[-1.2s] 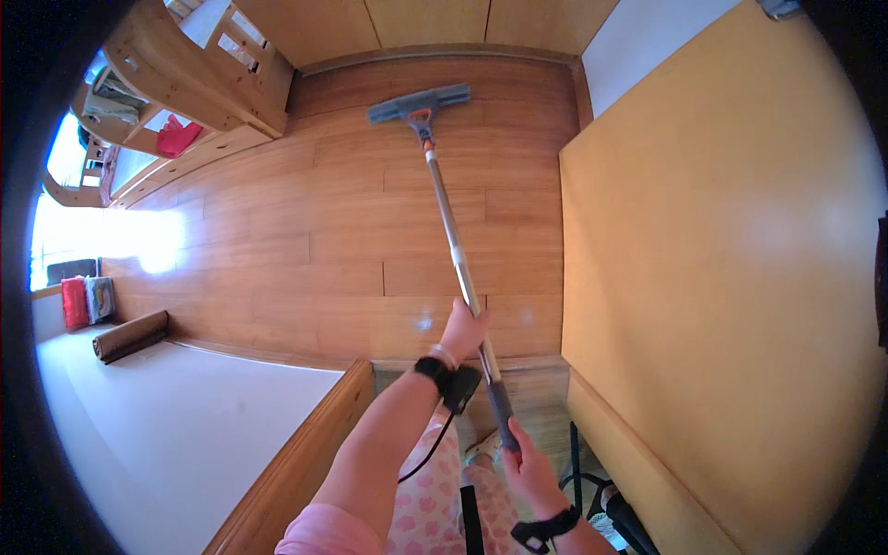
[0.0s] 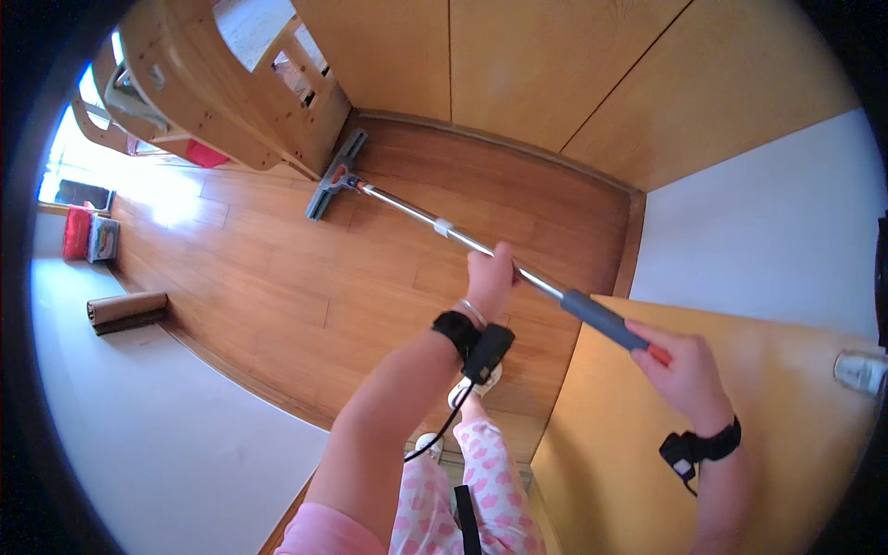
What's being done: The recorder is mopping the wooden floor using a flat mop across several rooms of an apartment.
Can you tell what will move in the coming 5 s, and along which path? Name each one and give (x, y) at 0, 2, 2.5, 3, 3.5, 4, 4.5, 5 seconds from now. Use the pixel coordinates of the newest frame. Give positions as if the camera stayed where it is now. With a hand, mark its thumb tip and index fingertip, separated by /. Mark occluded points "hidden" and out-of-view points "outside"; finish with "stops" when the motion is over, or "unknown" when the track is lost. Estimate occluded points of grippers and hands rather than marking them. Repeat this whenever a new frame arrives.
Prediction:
gray flat mop with metal pole: (443, 228) (602, 361) (595, 375) (579, 393) (553, 393) (528, 435) (518, 443) (493, 476)
left hand: (507, 241)/(510, 261) (590, 420)/(585, 421) (595, 428)/(573, 412) (572, 449)/(555, 436) (547, 445)/(541, 440) (521, 473)/(502, 459) (519, 478)/(500, 466) (517, 512)/(504, 503)
right hand: (639, 355)/(636, 325) (579, 554)/(588, 539) outside/(578, 547) outside outside outside outside outside

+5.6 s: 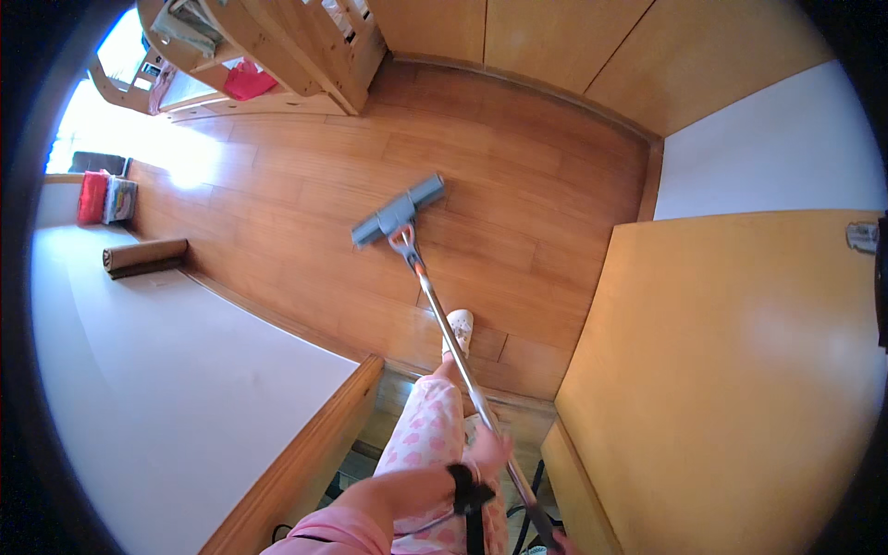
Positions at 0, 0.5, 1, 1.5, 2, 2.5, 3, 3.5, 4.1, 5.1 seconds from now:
gray flat mop with metal pole: (476, 395) (485, 419) (479, 310) (520, 473) (454, 433) (538, 498) (530, 387) (513, 460) (434, 352) (525, 323)
left hand: (503, 430)/(485, 422) (518, 459)/(499, 447) (513, 367)/(503, 349) (533, 506)/(518, 491) (474, 448)/(471, 445) (546, 526)/(532, 519) (544, 416)/(532, 413) (531, 487)/(519, 482) (478, 369)/(472, 375) (566, 342)/(552, 345)
right hand: (550, 554)/(557, 540) outside/(553, 552) (536, 492)/(541, 478) outside (518, 554)/(523, 541) outside (539, 543)/(550, 526) outside (564, 508)/(570, 486) (685, 463)/(684, 435)

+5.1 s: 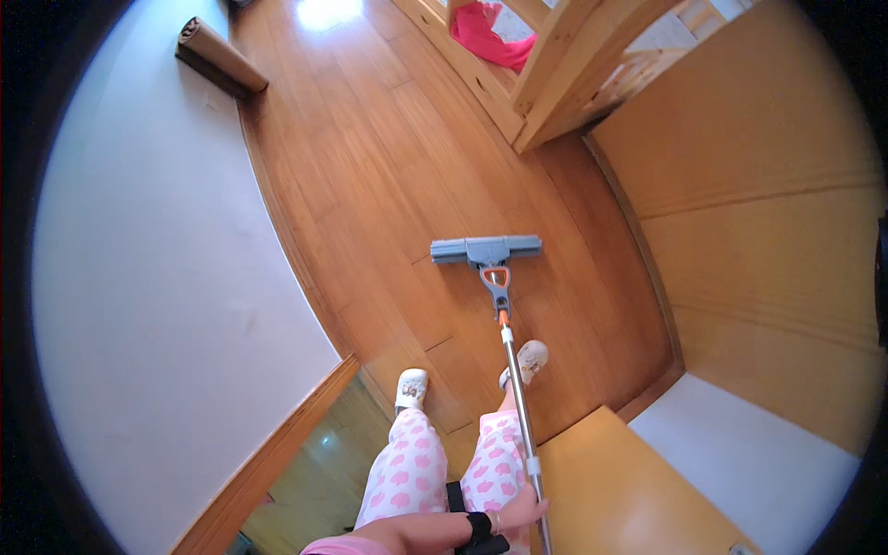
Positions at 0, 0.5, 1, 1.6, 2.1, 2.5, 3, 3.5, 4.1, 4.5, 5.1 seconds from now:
gray flat mop with metal pole: (531, 465) (509, 198) (623, 406) (380, 237) (466, 426) (479, 484) (313, 238) (360, 245) (405, 234) (364, 63) (542, 335)
left hand: (549, 495)/(533, 485) (526, 223)/(514, 232) (666, 424)/(650, 418) (412, 255)/(409, 274) (500, 446)/(490, 454) (506, 504)/(500, 513) (355, 298)/(362, 298) (409, 301)/(412, 309) (461, 293)/(445, 298) (399, 157)/(397, 168) (558, 342)/(561, 350)
right hand: outside (621, 356)/(618, 329) (741, 491)/(737, 470) (486, 393)/(483, 356) outside/(574, 545) outside (408, 385)/(407, 354) (477, 398)/(472, 367) (515, 406)/(515, 372) (438, 150)/(438, 133) (687, 484)/(681, 459)

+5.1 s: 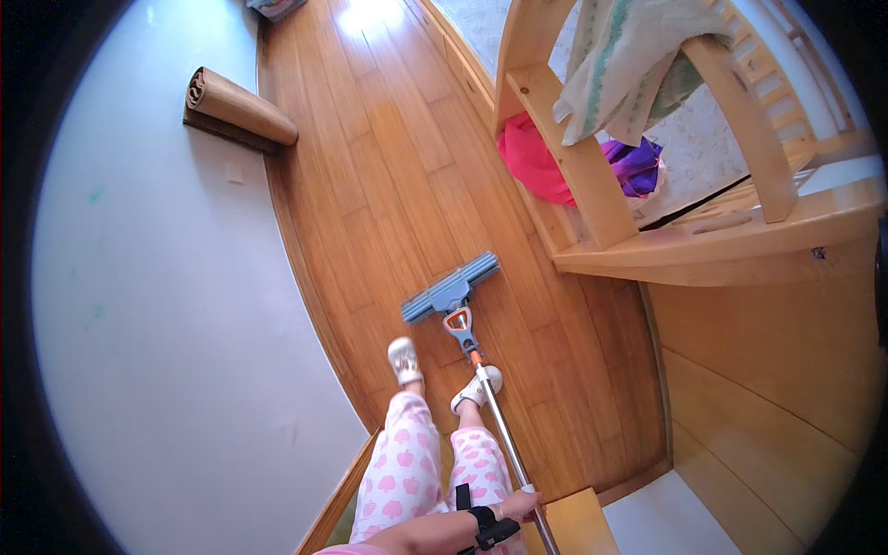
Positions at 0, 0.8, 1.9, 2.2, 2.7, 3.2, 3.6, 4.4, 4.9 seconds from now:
gray flat mop with metal pole: (527, 488) (401, 156) (403, 138) (487, 320) (563, 428) (345, 208) (415, 298) (315, 27) (340, 68)
left hand: (541, 488)/(541, 495) (434, 198)/(426, 211) (431, 170)/(429, 185) (509, 354)/(501, 358) (582, 460)/(578, 464) (381, 228)/(382, 236) (451, 334)/(444, 339) (347, 63)/(361, 71) (375, 76)/(372, 87)
right hand: outside (442, 317)/(455, 288) (434, 295)/(450, 269) (519, 502)/(532, 481) outside (422, 349)/(424, 318) (479, 474)/(488, 440) (348, 63)/(356, 54) (360, 39)/(371, 41)

